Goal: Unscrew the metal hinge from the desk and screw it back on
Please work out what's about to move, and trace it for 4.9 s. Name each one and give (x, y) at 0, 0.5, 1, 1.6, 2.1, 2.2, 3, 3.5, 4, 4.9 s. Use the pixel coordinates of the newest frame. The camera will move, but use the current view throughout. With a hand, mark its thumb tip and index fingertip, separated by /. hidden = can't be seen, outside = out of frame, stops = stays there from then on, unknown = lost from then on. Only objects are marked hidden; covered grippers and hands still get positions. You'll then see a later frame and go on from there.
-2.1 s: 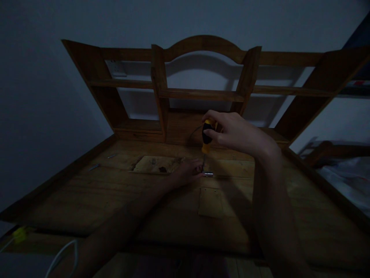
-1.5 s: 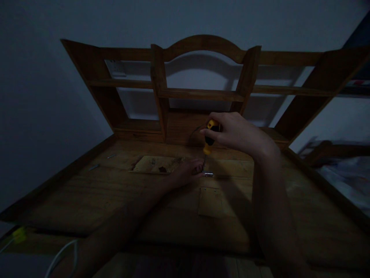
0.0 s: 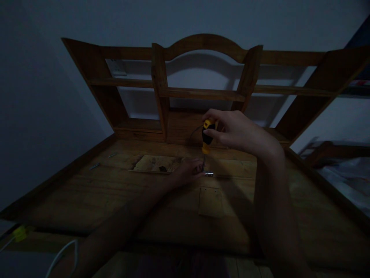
right hand: (207, 131)/(203, 125) (208, 132)/(203, 125) (206, 132)/(204, 125) (203, 133)/(205, 130) (207, 133)/(202, 128) (204, 131)/(204, 128) (199, 129)/(203, 127) (204, 130)/(204, 126) (205, 128)/(207, 126) (205, 136)/(201, 125)

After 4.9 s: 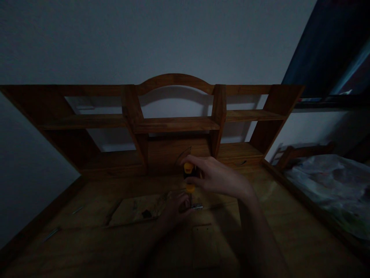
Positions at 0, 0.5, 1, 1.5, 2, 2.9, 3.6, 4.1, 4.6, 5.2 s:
right hand: (188, 181)/(182, 168) (193, 177)/(184, 168) (187, 177)/(187, 168) (184, 170)/(191, 166) (185, 174)/(193, 170) (189, 174)/(182, 165) (188, 171)/(183, 161) (190, 176)/(181, 161) (192, 172)/(183, 161) (189, 172)/(183, 161)

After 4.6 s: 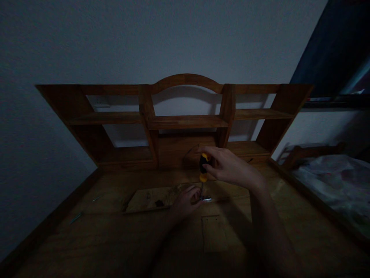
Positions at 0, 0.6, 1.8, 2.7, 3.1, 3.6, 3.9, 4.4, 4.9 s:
yellow and black screwdriver: (203, 175) (202, 174) (202, 174) (202, 173) (202, 173) (201, 173) (201, 173) (203, 172) (221, 160)
right hand: (205, 165)/(196, 154) (202, 164)/(196, 154) (198, 161)/(200, 156) (205, 163)/(197, 155) (203, 162)/(198, 154) (202, 162)/(199, 156) (203, 164)/(197, 155) (203, 163)/(195, 155) (223, 151)/(218, 140)

